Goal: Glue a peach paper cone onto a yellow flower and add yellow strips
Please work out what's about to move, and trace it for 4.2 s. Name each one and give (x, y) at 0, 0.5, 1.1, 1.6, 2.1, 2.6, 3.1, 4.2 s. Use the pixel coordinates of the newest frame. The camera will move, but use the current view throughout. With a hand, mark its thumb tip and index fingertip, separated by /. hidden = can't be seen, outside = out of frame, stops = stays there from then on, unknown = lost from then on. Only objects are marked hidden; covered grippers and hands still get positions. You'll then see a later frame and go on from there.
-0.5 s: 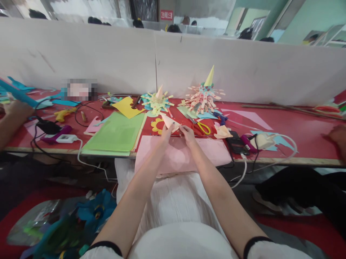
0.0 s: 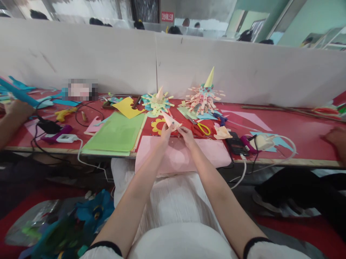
peach paper cone: (171, 122) (172, 121) (179, 125) (177, 128) (176, 129) (176, 132) (177, 131) (180, 132)
left hand: (173, 123)/(172, 123) (176, 124)/(173, 121) (170, 123)/(171, 120) (172, 121)/(172, 125) (171, 122)/(170, 128) (173, 124)/(173, 128) (173, 124)/(172, 124) (175, 125)/(173, 131)
right hand: (177, 127)/(176, 130) (186, 121)/(180, 127) (187, 122)/(186, 128) (183, 124)/(183, 129) (182, 124)/(183, 130) (179, 125)/(180, 131) (182, 124)/(182, 130) (183, 124)/(183, 129)

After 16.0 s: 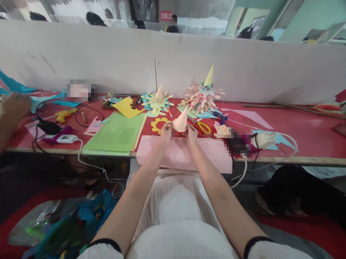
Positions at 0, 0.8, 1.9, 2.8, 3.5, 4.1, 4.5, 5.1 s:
yellow paper flower ring: (161, 125) (161, 125) (161, 125) (159, 128) (152, 115) (182, 111) (177, 116) (176, 126)
left hand: (172, 123)/(172, 121) (171, 129)/(173, 123) (164, 128)/(165, 122) (151, 124)/(151, 125) (147, 110)/(146, 114) (169, 95)/(170, 100) (168, 109)/(168, 113) (167, 120)/(168, 118)
right hand: (187, 123)/(186, 128) (182, 124)/(183, 124) (175, 124)/(180, 119) (183, 123)/(187, 119) (179, 125)/(181, 121) (200, 108)/(188, 114) (187, 110)/(187, 114) (184, 122)/(185, 121)

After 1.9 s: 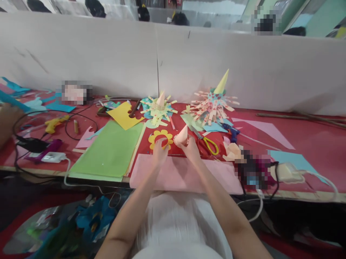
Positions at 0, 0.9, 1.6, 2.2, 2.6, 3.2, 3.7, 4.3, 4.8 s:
yellow paper flower ring: (161, 140) (159, 141) (152, 128) (186, 125) (180, 129) (179, 137) (178, 134) (178, 136) (179, 131)
left hand: (165, 145)/(166, 138) (151, 139)/(150, 139) (145, 127)/(144, 130) (172, 114)/(173, 120) (171, 125)/(171, 129) (169, 135)/(170, 131) (171, 135)/(173, 130) (175, 145)/(173, 136) (175, 137)/(171, 126)
right hand: (178, 142)/(183, 134) (187, 141)/(192, 134) (183, 143)/(185, 136) (210, 130)/(193, 132) (193, 129)/(193, 131) (189, 139)/(189, 136) (189, 140)/(188, 137) (187, 142)/(186, 139) (192, 136)/(188, 137)

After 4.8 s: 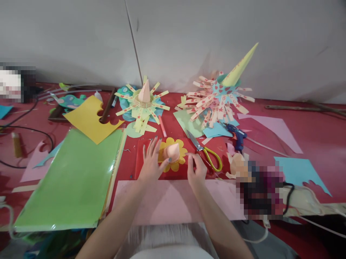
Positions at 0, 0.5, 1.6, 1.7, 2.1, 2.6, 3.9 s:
peach paper cone: (173, 152) (173, 151) (170, 145) stops
yellow-handled scissors: (204, 151) (204, 151) (200, 148) (199, 146) (186, 124) stops
left hand: (168, 156)/(161, 139) (167, 155)/(165, 140) (163, 157)/(162, 145) (160, 157)/(161, 145) (160, 157)/(160, 143) (162, 172)/(155, 151) (166, 167)/(157, 146)
right hand: (191, 157)/(185, 155) (191, 155)/(186, 154) (202, 159)/(205, 153) (201, 156)/(202, 151) (192, 132)/(190, 125) (193, 172)/(194, 154) (235, 135)/(241, 135)

